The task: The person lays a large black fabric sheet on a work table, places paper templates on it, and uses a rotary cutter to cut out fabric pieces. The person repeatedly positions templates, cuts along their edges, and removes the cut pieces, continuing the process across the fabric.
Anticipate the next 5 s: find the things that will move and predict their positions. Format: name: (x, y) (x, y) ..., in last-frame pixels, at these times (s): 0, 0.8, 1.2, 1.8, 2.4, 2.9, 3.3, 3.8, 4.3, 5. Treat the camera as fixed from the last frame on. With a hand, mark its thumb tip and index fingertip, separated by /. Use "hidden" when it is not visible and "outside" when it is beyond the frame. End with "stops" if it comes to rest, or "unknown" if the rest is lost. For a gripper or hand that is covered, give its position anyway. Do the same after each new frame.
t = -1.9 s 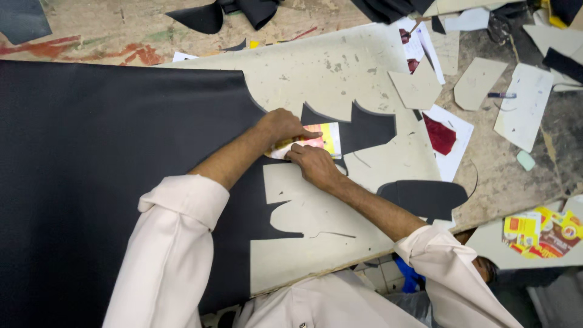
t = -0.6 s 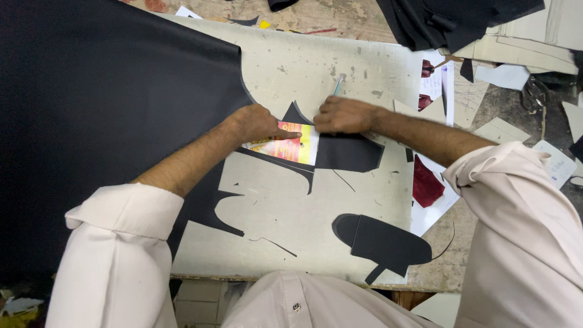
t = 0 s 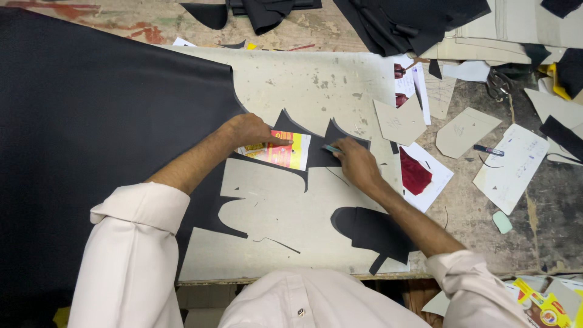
yellow and red paper template: (279, 149) (279, 149) (281, 147) (279, 147) (276, 150) (272, 142) (270, 145) (269, 141) (267, 142) (263, 136)
teal cutter knife: (335, 150) (344, 148) (327, 152) (311, 162) (309, 191) (346, 150) (308, 166) (306, 167) (306, 172) (286, 160)
jagged black fabric scrap: (339, 146) (334, 161) (338, 163) (336, 165) (336, 165) (375, 143) stops
left hand: (259, 137)/(291, 144) (262, 139)/(291, 143) (263, 137)/(292, 140) (259, 137)/(295, 148) (256, 147)/(298, 149) (244, 146)/(250, 136) (242, 154)/(242, 134) (241, 149)/(241, 132) (230, 133)/(242, 130) (241, 147)/(242, 142)
right hand: (336, 153)/(335, 146) (324, 152)/(333, 145) (331, 162)/(331, 157) (308, 165)/(312, 168) (303, 200)/(307, 199) (345, 159)/(348, 157) (304, 170)/(307, 152) (302, 172)/(303, 152) (293, 173)/(304, 162) (279, 165)/(275, 155)

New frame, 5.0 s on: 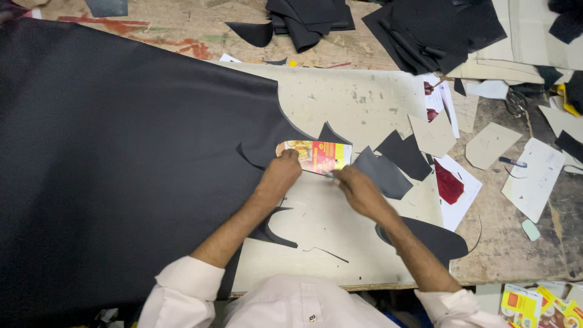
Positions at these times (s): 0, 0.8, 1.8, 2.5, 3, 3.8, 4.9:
yellow and red paper template: (315, 156) (316, 155) (313, 155) (313, 157) (313, 157) (326, 159) (265, 93)
teal cutter knife: (334, 178) (301, 111) (404, 154) (278, 157) (280, 166) (321, 212) (321, 212)
left hand: (292, 167)/(291, 162) (309, 174)/(317, 150) (301, 176)/(316, 152) (279, 146)/(296, 142) (279, 146)/(298, 142) (299, 177)/(316, 139) (263, 104)/(256, 95)
right hand: (337, 183)/(331, 173) (289, 137)/(282, 135) (383, 160)/(374, 146) (271, 156)/(273, 144) (277, 173)/(275, 161) (343, 174)/(353, 161) (326, 163)/(334, 159)

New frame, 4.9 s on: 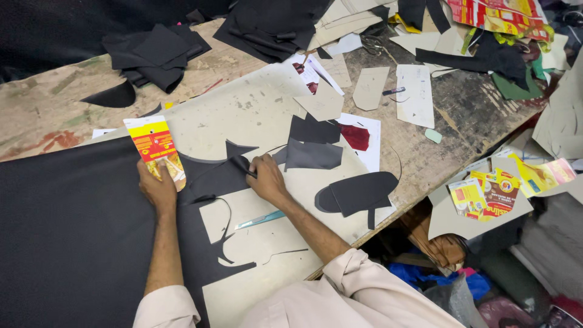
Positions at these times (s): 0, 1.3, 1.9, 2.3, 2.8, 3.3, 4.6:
yellow and red paper template: (156, 150) (149, 166) (268, 175) (334, 190) (339, 191) (347, 107) (347, 107)
rounded black fabric cutout: (219, 175) (364, 188) (375, 178) (384, 175) (384, 175) (376, 182) (361, 175)
left hand: (161, 161)/(149, 156) (161, 168)/(150, 166) (290, 177)/(274, 171) (347, 199)/(333, 190) (365, 202)/(333, 191) (355, 226)/(344, 211) outside
right hand: (249, 177)/(253, 169) (383, 187)/(388, 161) (394, 173)/(391, 140) (378, 184)/(370, 157) (371, 198)/(358, 179) (371, 190)/(365, 182) (270, 219)/(257, 209)

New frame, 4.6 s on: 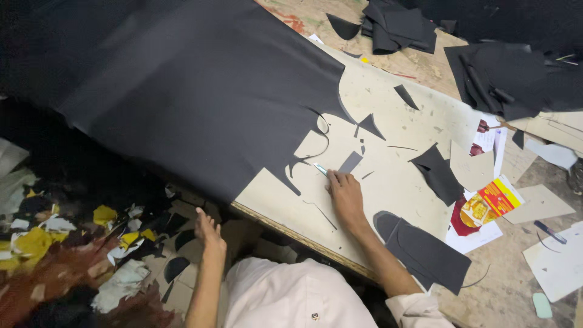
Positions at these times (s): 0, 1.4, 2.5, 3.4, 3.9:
large black fabric sheet: (196, 96) (181, 80) (215, 82) (223, 87) (225, 95)
teal cutter knife: (323, 170) (246, 144) (320, 186) (290, 201) (337, 216)
left hand: (199, 210)/(201, 214) (132, 130)/(145, 138) (124, 128)/(128, 137) (220, 94)/(209, 76) (130, 85)/(117, 71)
right hand: (327, 187)/(330, 171) (232, 142)/(231, 159) (306, 187)/(320, 189) (294, 204)/(293, 186) (285, 192)/(300, 191)

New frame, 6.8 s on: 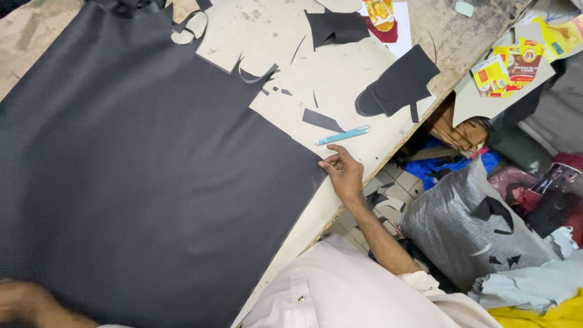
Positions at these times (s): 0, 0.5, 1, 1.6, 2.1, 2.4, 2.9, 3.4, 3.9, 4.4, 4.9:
large black fabric sheet: (150, 187) (134, 190) (136, 189) (107, 235) stops
teal cutter knife: (343, 136) (343, 136) (343, 136) (343, 136) (327, 140) (295, 126) (245, 163) (245, 163) (295, 102) (267, 205) (230, 213)
small dark grey fabric strip: (322, 120) (322, 120) (322, 120) (322, 120) (322, 120) (294, 121) (263, 139) (261, 132) stops
right hand: (320, 165)/(328, 147) (314, 175)/(298, 157) (247, 226)/(224, 201) (285, 265)/(253, 258) (329, 150)/(324, 142) (295, 139)/(293, 134) (234, 196)/(219, 202) (231, 199)/(222, 201) (286, 127)/(274, 128) (264, 212)/(263, 204) (222, 222)/(217, 214)

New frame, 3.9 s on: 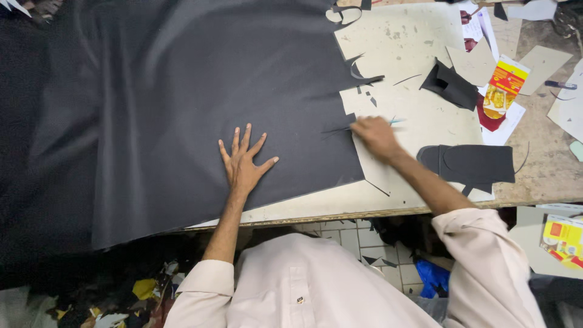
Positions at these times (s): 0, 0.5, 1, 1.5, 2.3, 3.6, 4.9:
teal cutter knife: (381, 123) (300, 175) (266, 159) (283, 158) (312, 156) (374, 156) (344, 177)
rectangular black fabric piece: hidden hidden hidden hidden hidden (322, 164) (305, 181)
left hand: (279, 163)/(265, 138) (261, 159)/(262, 135) (253, 162)/(278, 143) (252, 161)/(280, 147) (283, 176)/(280, 148) (283, 182)/(279, 153) (274, 172)/(267, 143)
right hand: (361, 133)/(352, 127) (298, 173)/(302, 167) (265, 157)/(266, 149) (282, 211)/(283, 202) (287, 170)/(281, 166) (349, 152)/(364, 148) (335, 180)/(347, 173)

